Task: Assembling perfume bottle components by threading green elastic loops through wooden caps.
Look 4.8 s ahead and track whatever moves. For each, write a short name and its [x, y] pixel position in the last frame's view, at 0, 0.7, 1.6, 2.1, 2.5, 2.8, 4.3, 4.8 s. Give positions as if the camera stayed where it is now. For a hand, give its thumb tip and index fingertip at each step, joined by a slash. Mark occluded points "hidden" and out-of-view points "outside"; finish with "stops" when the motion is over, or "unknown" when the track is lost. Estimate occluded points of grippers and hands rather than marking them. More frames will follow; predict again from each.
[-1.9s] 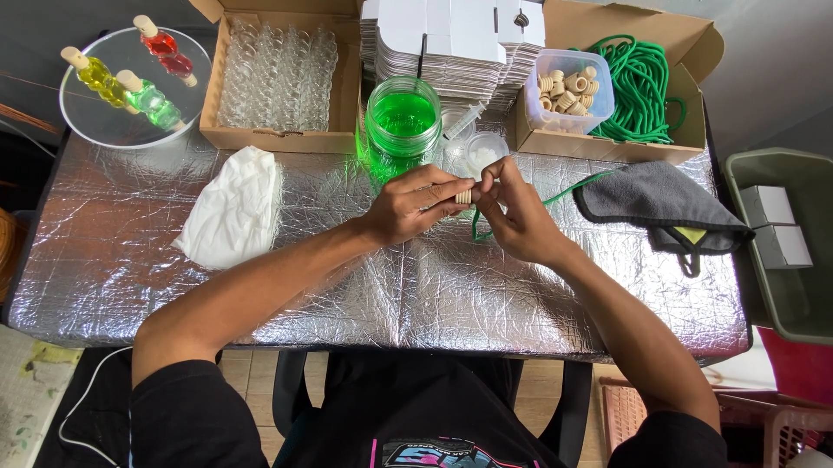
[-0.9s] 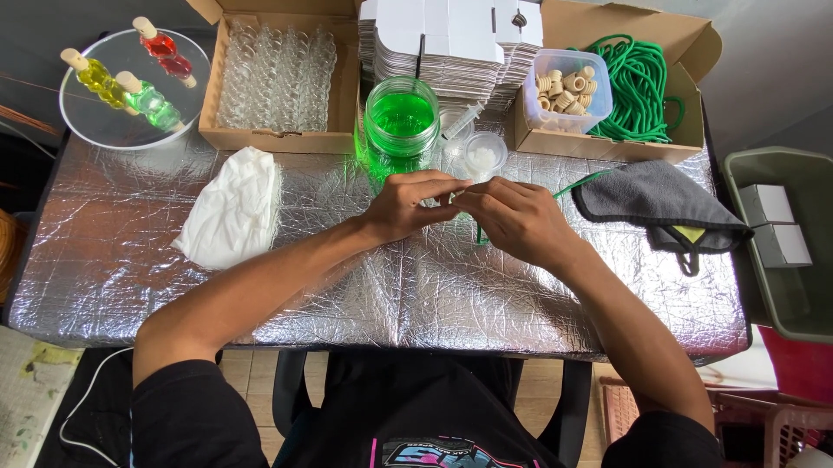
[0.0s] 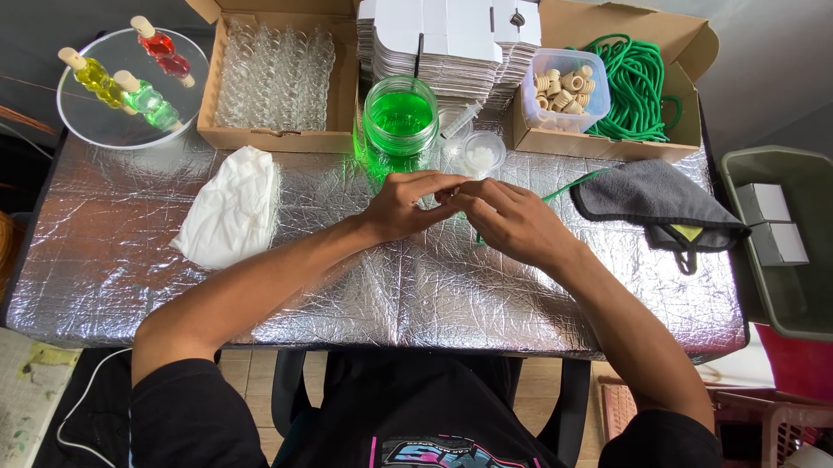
green elastic cord: [480, 238] [480, 234] [552, 195] [476, 229] stops
left hand: [462, 204]/[473, 180] [460, 203]/[470, 182] [460, 207]/[465, 171] [463, 210]/[466, 170] [461, 207]/[463, 190] [459, 204]/[461, 199] [458, 192]/[455, 181] [457, 196]/[458, 183]
right hand: [473, 206]/[454, 204] [467, 201]/[460, 198] [485, 193]/[481, 212] [482, 194]/[482, 212] [485, 191]/[485, 208] [493, 182]/[484, 199] [471, 201]/[456, 173] [465, 197]/[462, 184]

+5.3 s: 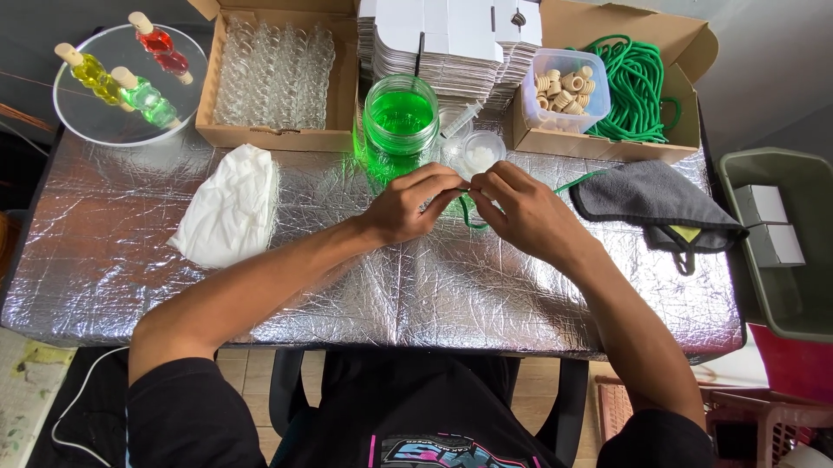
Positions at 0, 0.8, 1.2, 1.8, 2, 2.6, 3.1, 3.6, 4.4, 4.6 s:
green elastic cord: [472, 225] [478, 217] [481, 219] [484, 213] stops
right hand: [472, 194]/[472, 187] [480, 193]/[475, 188] [484, 191]/[478, 189] [479, 193]/[469, 176] [491, 196]/[470, 169] [497, 190]/[489, 169] [496, 198]/[486, 176] stops

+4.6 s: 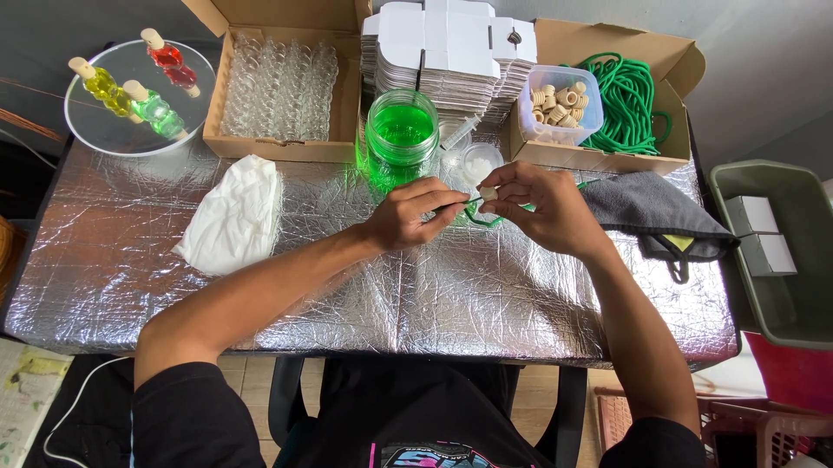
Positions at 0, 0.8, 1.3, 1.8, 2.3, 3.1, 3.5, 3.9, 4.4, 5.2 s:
ribbed wooden cap: [488, 192] [475, 198] [473, 197] [473, 194] [474, 195] [475, 202] [472, 196] [468, 193] stops
green elastic cord: [487, 222] [513, 213] [510, 213] [510, 213] [464, 211] [492, 219] [504, 216] stops
right hand: [491, 208]/[487, 187] [472, 213]/[479, 186] [469, 212]/[472, 184] [466, 211]/[472, 183] [463, 206]/[479, 194] [485, 181]/[472, 192] [470, 211]/[475, 183] [470, 203]/[466, 182] stops

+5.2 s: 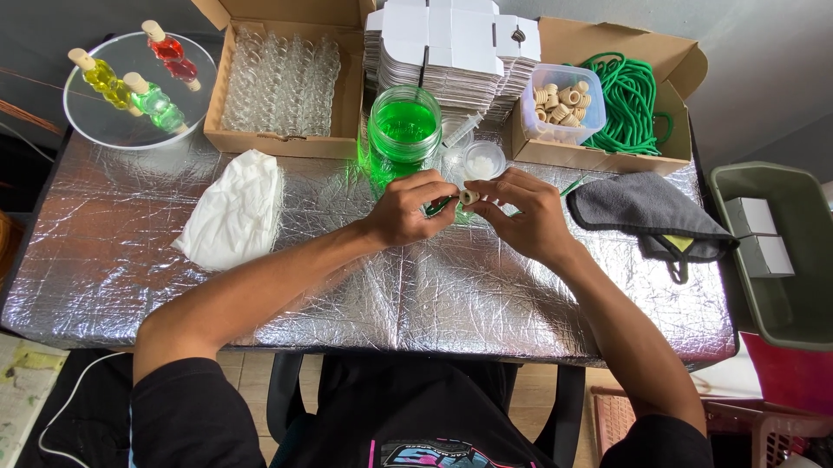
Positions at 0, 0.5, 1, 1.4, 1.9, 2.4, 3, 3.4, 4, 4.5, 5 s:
green elastic cord: [510, 216] [474, 209] [481, 214] [476, 212] [478, 213] [481, 214] [480, 215] [477, 213] [475, 215] [474, 221] [477, 223]
left hand: [459, 200]/[459, 199] [459, 196]/[467, 193] [457, 192]/[466, 187] [456, 191]/[466, 187] [459, 193]/[472, 178] [457, 199]/[469, 176] [459, 199]/[465, 179] [461, 197]/[469, 175] [464, 200]/[473, 177] [462, 202]/[470, 186] [463, 204]/[470, 191]
right hand: [470, 201]/[467, 186] [474, 199]/[474, 182] [475, 195]/[475, 178] [474, 199]/[471, 182] [473, 198]/[468, 181] [476, 198]/[468, 186] [474, 198]/[470, 185] [472, 198]/[466, 185] [471, 197]/[465, 184] [470, 198]/[478, 164] [475, 193]/[484, 175]

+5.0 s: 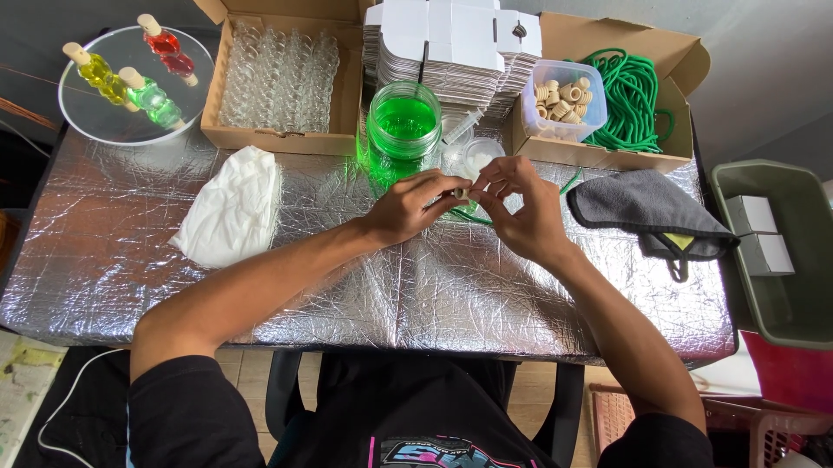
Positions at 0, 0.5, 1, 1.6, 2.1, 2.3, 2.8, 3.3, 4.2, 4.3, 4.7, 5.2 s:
green elastic cord: [478, 220] [480, 219] [480, 220] [480, 219] [483, 220] [481, 220] [481, 218] [480, 219] [478, 219] [481, 219] [476, 219] [501, 215]
thin threading wire: [496, 181] [515, 154] [516, 153] [499, 185] [499, 186] [498, 185] hidden hidden hidden hidden hidden hidden
right hand: [475, 190]/[484, 171] [479, 186]/[493, 190] [486, 182]/[496, 188] [473, 194]/[473, 187] [474, 189]/[474, 187] [474, 189]/[475, 187] [477, 190]/[476, 192] [478, 189]/[477, 191] [479, 190]/[479, 193] [485, 185]/[484, 189] [465, 198]/[474, 181] [547, 148]/[543, 155]

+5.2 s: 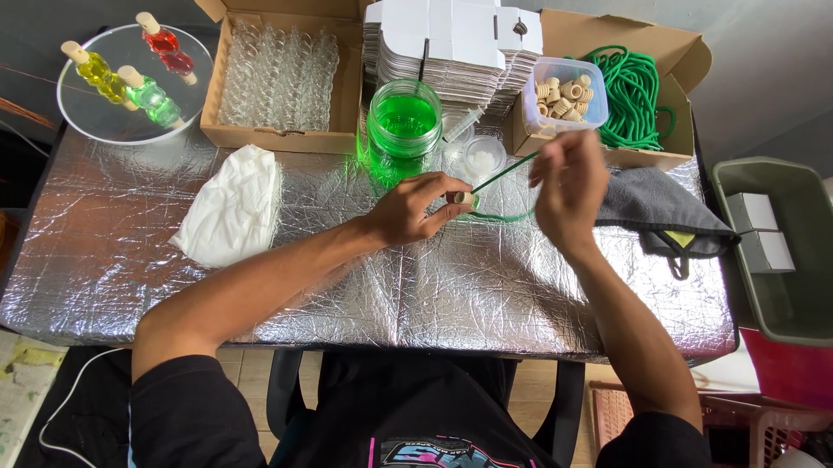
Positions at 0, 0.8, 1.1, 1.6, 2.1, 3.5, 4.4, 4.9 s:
ribbed wooden cap: [461, 198] [472, 197] [473, 199] [500, 180] [534, 161] [501, 195] [558, 152] hidden
green elastic cord: [502, 214] [495, 207] [496, 207] [484, 210] [496, 194] [470, 220] [501, 197] [470, 221]
left hand: [466, 209]/[470, 193] [466, 210]/[472, 180] [466, 207]/[472, 183] [468, 211]/[474, 177] [472, 235]/[477, 226] [469, 236]/[460, 237] [473, 217]/[466, 225] [466, 209]/[463, 209]
right hand: [549, 147]/[544, 154] [478, 212]/[478, 186] [473, 213]/[467, 193] [498, 190]/[491, 170] [530, 172]/[516, 148] [490, 208]/[497, 179] [551, 147]/[548, 143] [464, 214]/[464, 187]

